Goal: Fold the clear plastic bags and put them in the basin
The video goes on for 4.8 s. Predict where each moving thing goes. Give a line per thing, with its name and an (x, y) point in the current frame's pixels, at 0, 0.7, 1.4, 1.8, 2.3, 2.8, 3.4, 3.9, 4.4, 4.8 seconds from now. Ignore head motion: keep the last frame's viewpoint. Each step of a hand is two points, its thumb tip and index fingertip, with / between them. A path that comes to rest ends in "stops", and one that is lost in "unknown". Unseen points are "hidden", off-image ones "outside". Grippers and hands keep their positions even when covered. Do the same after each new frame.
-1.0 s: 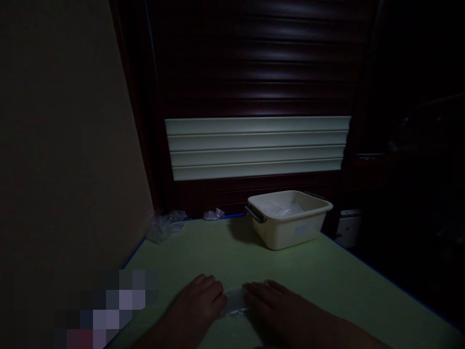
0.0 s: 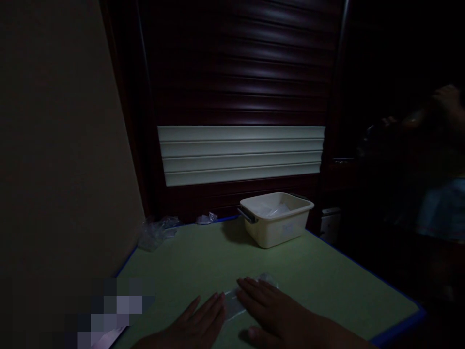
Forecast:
small clear plastic bag: (234, 302) (236, 279) (234, 294) (233, 283) stops
right hand: (246, 342)/(237, 293) (248, 302)/(235, 297) (248, 308)/(238, 318) (246, 293)/(244, 301) (241, 287)/(242, 291) (246, 294)/(240, 281) (251, 297)/(245, 299) (252, 291)/(244, 298) (253, 291)/(243, 289) (243, 284)/(238, 288)

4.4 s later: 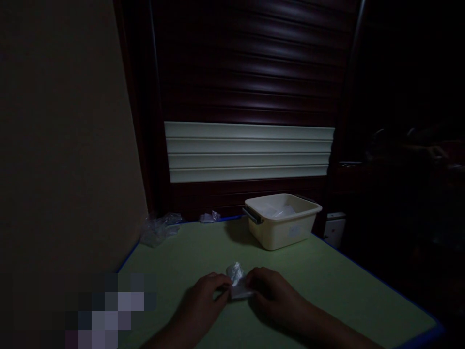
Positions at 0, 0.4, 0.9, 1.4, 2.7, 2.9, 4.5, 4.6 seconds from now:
small clear plastic bag: (238, 283) (236, 283) (234, 293) (228, 299) (230, 274) (229, 281) hidden hidden
left hand: (226, 293)/(235, 288) (227, 293)/(232, 297) (223, 284)/(227, 296) (222, 286)/(215, 288) unknown
right hand: (257, 293)/(247, 290) (247, 285)/(242, 289) (241, 291)/(240, 280) (240, 289)/(236, 291) (235, 275)/(237, 267) (235, 283)/(234, 271) (286, 190)/(283, 192) (292, 192)/(288, 194)

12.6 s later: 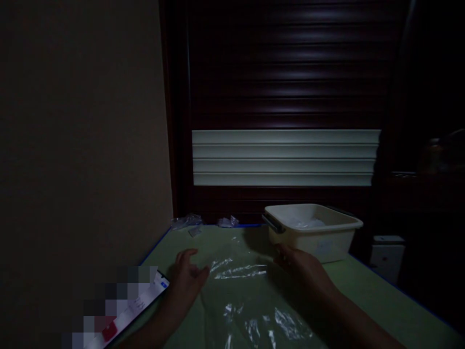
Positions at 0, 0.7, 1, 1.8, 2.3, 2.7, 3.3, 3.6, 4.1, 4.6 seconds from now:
large clear plastic bag: (247, 296) (244, 307) (245, 308) (240, 300) (251, 299) (242, 297) (249, 292) (244, 290) (240, 291) (240, 290)
left hand: (210, 265)/(199, 253) (227, 337)/(230, 285) (229, 345)/(228, 285) (226, 338)/(230, 295) (225, 324)/(228, 282) (219, 311)/(233, 304) (208, 324)/(230, 309) (224, 319)/(230, 319) (222, 299)/(221, 305) (228, 324)/(222, 332)
right hand: (281, 262)/(271, 250) (256, 303)/(255, 270) (266, 288)/(266, 268) (254, 318)/(248, 280) (273, 284)/(268, 266) (255, 302)/(248, 302) (247, 347)/outside (240, 297)/(247, 306) (249, 297)/(241, 299) (249, 317)/(242, 324)

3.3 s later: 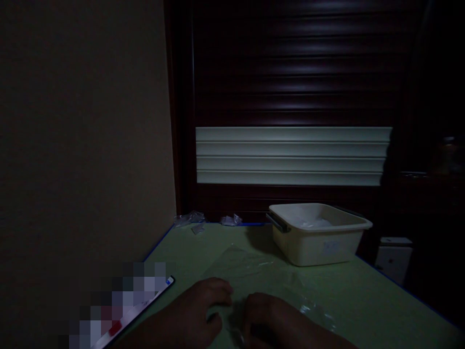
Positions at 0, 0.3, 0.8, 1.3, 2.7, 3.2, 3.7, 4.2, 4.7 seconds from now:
large clear plastic bag: (253, 291) (247, 289) (243, 289) (243, 288) (249, 295) (249, 302) stops
left hand: (211, 321)/(233, 307) (227, 317)/(233, 317) (225, 297)/(224, 303) (231, 322)/(225, 330) (233, 330)/(243, 324) (241, 335)/(250, 336) (247, 345)/(250, 346) (244, 344)/outside (232, 333)/(241, 330)
right hand: (250, 346)/outside (244, 296)/(251, 304) (253, 296)/(244, 297) (252, 316)/(245, 323) outside (259, 295)/(262, 299) (258, 306)/(253, 292) (265, 318)/(256, 305) (267, 313)/(257, 301)

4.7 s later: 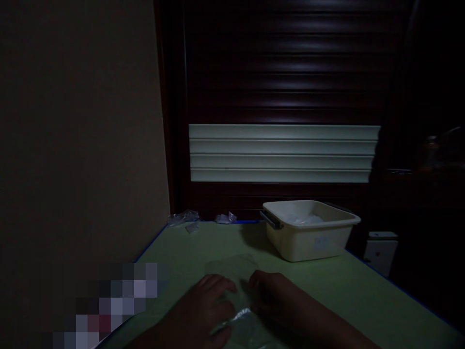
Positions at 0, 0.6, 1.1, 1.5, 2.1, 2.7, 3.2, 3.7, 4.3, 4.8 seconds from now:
large clear plastic bag: (242, 302) (240, 300) (246, 299) (242, 295) (243, 292) (244, 297) (244, 298) (241, 295) (245, 294) (243, 290)
left hand: (225, 330)/(234, 327) (240, 339)/(238, 345) (234, 325)/(234, 337) (236, 336)/(243, 339) (235, 328)/(235, 333) (238, 326)/(235, 326) (236, 321)/(229, 328) (240, 334)/(244, 334) (228, 316)/(235, 321) (234, 328)/(240, 338)
right hand: (260, 309)/(250, 298) (259, 311)/(252, 319) (269, 290)/(265, 300) (265, 313)/(254, 314) outside (254, 330)/(260, 321) (264, 292)/(248, 267) (253, 309)/(248, 315) (261, 284)/(259, 292) (268, 326)/(254, 319)

